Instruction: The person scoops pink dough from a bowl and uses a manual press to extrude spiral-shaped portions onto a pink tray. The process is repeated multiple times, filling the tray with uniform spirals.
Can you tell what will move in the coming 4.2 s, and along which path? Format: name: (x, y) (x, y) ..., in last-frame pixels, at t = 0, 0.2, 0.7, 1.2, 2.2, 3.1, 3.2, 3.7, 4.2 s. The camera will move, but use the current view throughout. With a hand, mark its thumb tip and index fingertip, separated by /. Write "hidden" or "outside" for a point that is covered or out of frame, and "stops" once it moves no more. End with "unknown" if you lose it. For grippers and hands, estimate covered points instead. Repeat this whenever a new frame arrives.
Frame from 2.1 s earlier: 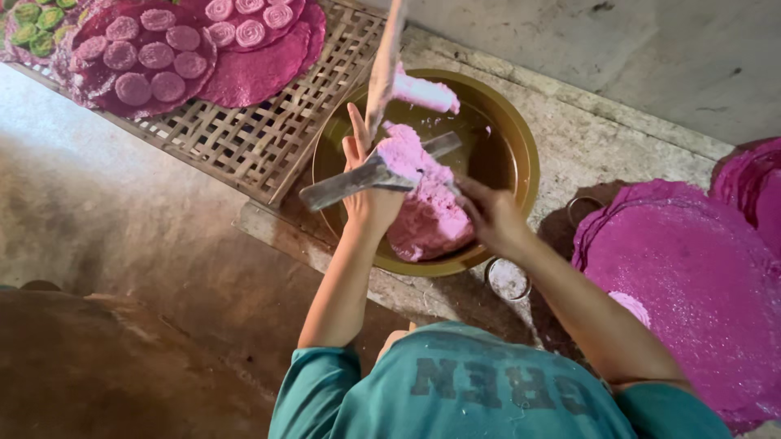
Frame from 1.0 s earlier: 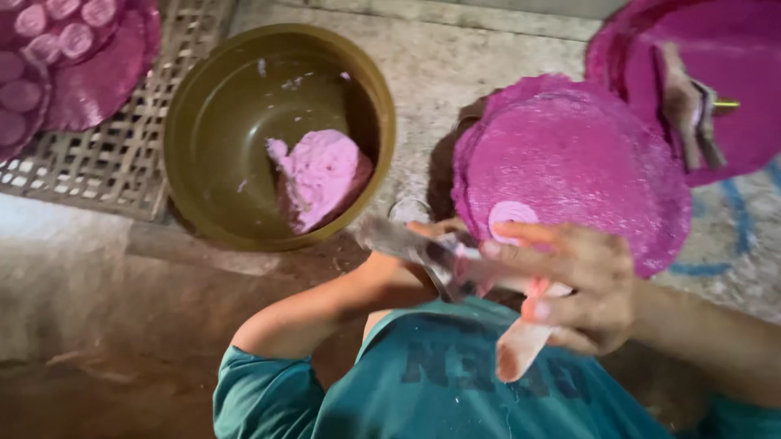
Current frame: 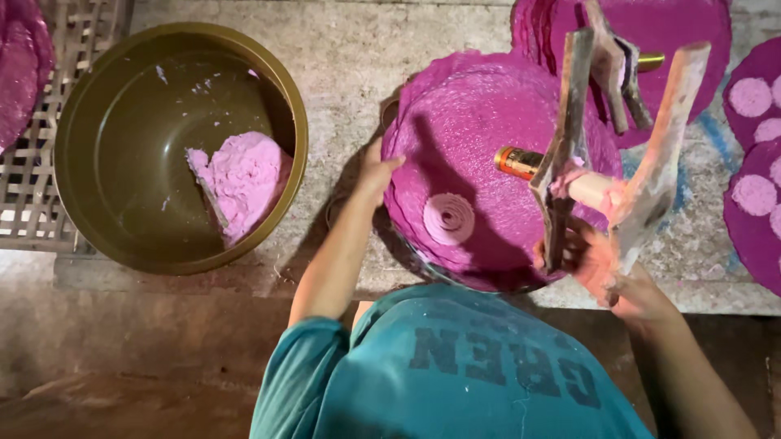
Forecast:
light wooden press plunger: (647, 189) (635, 181) (538, 170) (585, 157) (531, 176) (482, 173) (483, 185) (468, 174) (487, 146)
dark wooden press barrel with brass nozzle: (559, 168) (538, 171) (463, 174) (496, 154) (474, 205) (438, 187) (441, 203) (425, 193) (443, 167)
round pink woven tray: (503, 173) (496, 167) (484, 168) stops
left hand: (406, 159)/(400, 136) (399, 187)/(372, 158) (409, 186)/(418, 171) (259, 163)/(242, 137) (389, 141)/(419, 102) (338, 111)/(373, 104) (333, 123)/(368, 117) (325, 109)/(354, 108) (343, 79)/(377, 74)
right hand: (606, 275)/(551, 219) (596, 267)/(531, 215) (547, 256)/(494, 210) (572, 246)/(501, 204) (583, 214)/(554, 220) (534, 208)/(527, 237) (540, 218)/(534, 252) (521, 208)/(522, 243) (536, 180)/(559, 219)

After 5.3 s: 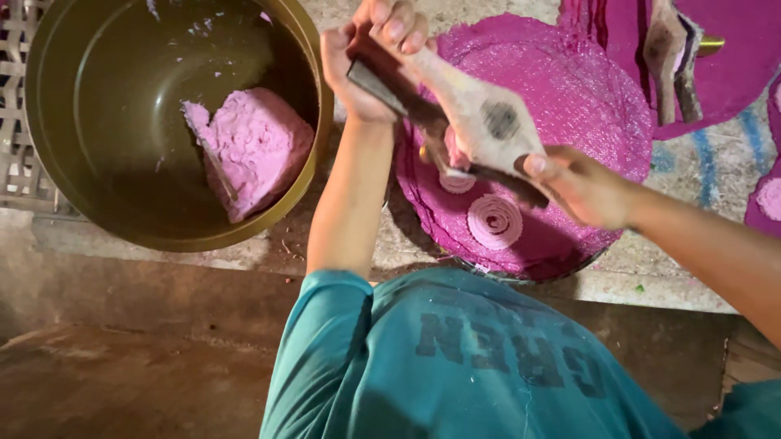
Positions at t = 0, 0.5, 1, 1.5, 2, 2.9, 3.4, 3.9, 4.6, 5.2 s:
light wooden press plunger: (491, 119) (586, 167) (529, 101) (529, 107) (599, 62) (491, 161) (558, 185) (633, 174) (658, 167) (691, 207)
dark wooden press barrel with brass nozzle: (443, 140) (528, 188) (478, 123) (473, 131) (530, 90) (443, 180) (507, 201) (573, 183) (601, 165) (632, 188)
left hand: (336, 29)/(378, 26) (445, 75)/(484, 71) outside (359, 11)/(400, 14) outside (340, 71)/(373, 71) (433, 90)/(466, 90) (529, 82)/(557, 92) (503, 149)/(507, 137) (481, 143)/(485, 132)
right hand: (533, 160)/(520, 191) (628, 206)/(601, 245) (566, 144)/(556, 180) (573, 153)/(568, 181) (638, 123)/(608, 147) (542, 197)/(531, 225) (601, 224)/(572, 255) (673, 232)/(612, 230) (676, 227)/(608, 210) (691, 268)/(616, 218)

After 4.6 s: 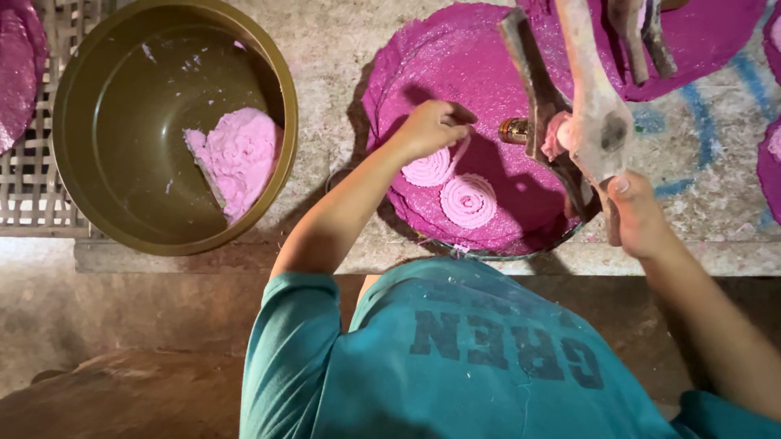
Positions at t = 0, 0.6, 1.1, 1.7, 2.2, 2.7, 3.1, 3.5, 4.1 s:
light wooden press plunger: (600, 124) (644, 160) (671, 171) (666, 142) (481, 145) (435, 137) (425, 134) (420, 118) (420, 106)
dark wooden press barrel with brass nozzle: (547, 132) (583, 150) (605, 153) (595, 139) (441, 172) (411, 163) (400, 163) (395, 142) (396, 136)
left hand: (464, 133)/(469, 121) (446, 131)/(449, 120) (232, 97)/(227, 92) (394, 134)/(385, 119) (331, 133)/(360, 90) (310, 89)/(338, 99) (289, 90)/(320, 98) (278, 75)/(310, 83) (276, 59)/(309, 69)
right hand: (621, 181)/(567, 177) (646, 221)/(578, 184) (652, 238)/(598, 205) (660, 214)/(589, 176) (530, 177)/(509, 208) (473, 155)/(483, 174) (464, 154)/(475, 170) (455, 139)/(471, 154) (458, 127)/(471, 145)

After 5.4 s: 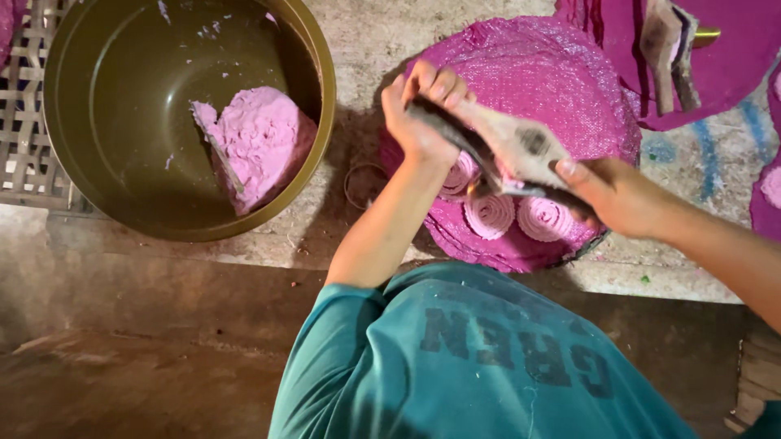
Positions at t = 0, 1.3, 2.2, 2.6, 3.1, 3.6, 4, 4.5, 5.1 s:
light wooden press plunger: (522, 143) (622, 144) (702, 169) (412, 253) (289, 325) (87, 84) (59, 123) (60, 109) (141, 89)
dark wooden press barrel with brass nozzle: (494, 171) (577, 147) (645, 173) (324, 236) (223, 273) (90, 198) (101, 201) (108, 189) (148, 184)
thin wooden spatula stick: (222, 161) (222, 161) (222, 161) hidden hidden hidden (202, 86) (185, 94) (152, 109)
left hand: (397, 71)/(421, 86) (456, 143)/(469, 123) (450, 147)/(477, 104) (441, 273)/(448, 254) (264, 313)/(274, 287) (142, 194)/(144, 178) (129, 176)/(80, 160) (129, 162)/(80, 146) (159, 161)/(97, 120)
right hand: (558, 163)/(564, 202) (651, 195)/(592, 195) (702, 236)/(624, 191) (471, 284)/(460, 159) (339, 309)/(364, 269) (141, 83)/(86, 45) (209, 111)/(197, 91) (246, 148)/(248, 143) (206, 114)/(216, 103)

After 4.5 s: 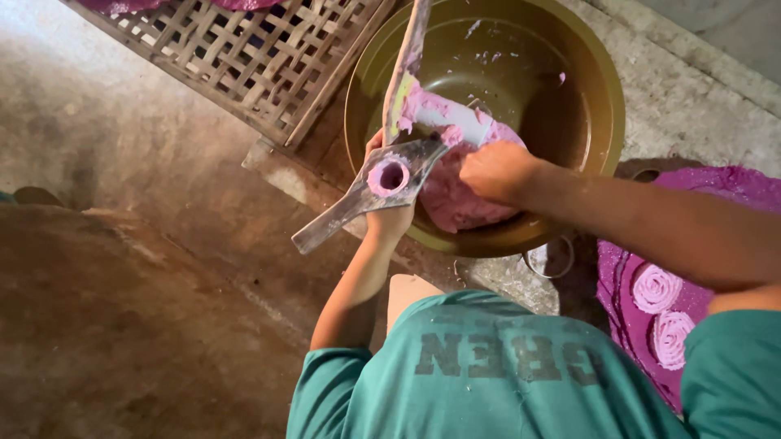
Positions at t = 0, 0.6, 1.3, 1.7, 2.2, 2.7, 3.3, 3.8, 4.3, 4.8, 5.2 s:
light wooden press plunger: (403, 98) (526, 137) (541, 159) (538, 137) (482, 75) (479, 37) (433, 60) outside (773, 431) outside outside
dark wooden press barrel with brass nozzle: (388, 178) (459, 208) (463, 208) (458, 202) (434, 184) (450, 142) (409, 156) (570, 288) (697, 362) (772, 358) (773, 350)
round pink woven tray: (708, 280) (708, 280) (708, 280) (708, 280) (708, 280) (708, 280) (708, 280) (708, 280) (708, 280) (667, 264) (678, 288)
thin wooden spatula stick: (516, 140) (563, 170) (574, 228) (605, 228) (522, 196) (520, 197) (530, 165) (527, 184) stops
left hand: (420, 166)/(394, 133) (475, 191)/(474, 143) (498, 214)/(493, 163) (489, 208)/(488, 153) (463, 143)/(439, 116) (478, 133)/(456, 84) (445, 185)/(424, 114) (580, 321)/(599, 290) (685, 410)/(720, 403) (647, 203)/(649, 174) (599, 270)/(578, 227)
right hand: (482, 188)/(483, 183) (595, 197)/(587, 184) (537, 245)/(540, 237) (563, 245)/(568, 229) (531, 224)/(520, 183) (531, 210)/(530, 184) (566, 176)/(548, 156) outside outside outside/(732, 401) outside/(731, 387)

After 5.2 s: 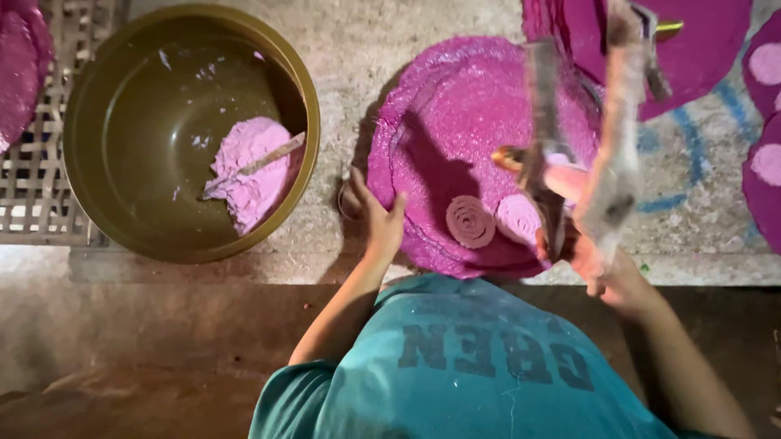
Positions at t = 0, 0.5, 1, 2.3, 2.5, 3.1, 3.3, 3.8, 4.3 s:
light wooden press plunger: (608, 189) (542, 201) (515, 172) (597, 118) (616, 128) (532, 161) (499, 160) (479, 157) (480, 142)
dark wooden press barrel with brass nozzle: (543, 171) (473, 222) (467, 188) (524, 121) (531, 134) (477, 185) (460, 178) (436, 169) (437, 154)
round pink woven tray: (488, 159) (483, 143) stops
left hand: (401, 188)/(359, 164) (382, 160)/(435, 96) (369, 114)/(402, 97) (409, 179)/(416, 157) (285, 135)/(288, 108) (392, 125)/(414, 97) (363, 106)/(391, 91) (345, 92)/(373, 88) (331, 81)/(373, 71)
right hand: (586, 262)/(548, 221) (610, 234)/(558, 246) (577, 199)/(552, 216) (620, 168)/(551, 155) (641, 181)/(573, 149) (583, 186)/(555, 209) (546, 182)/(537, 199) (521, 178)/(533, 215) (525, 166)/(550, 205)

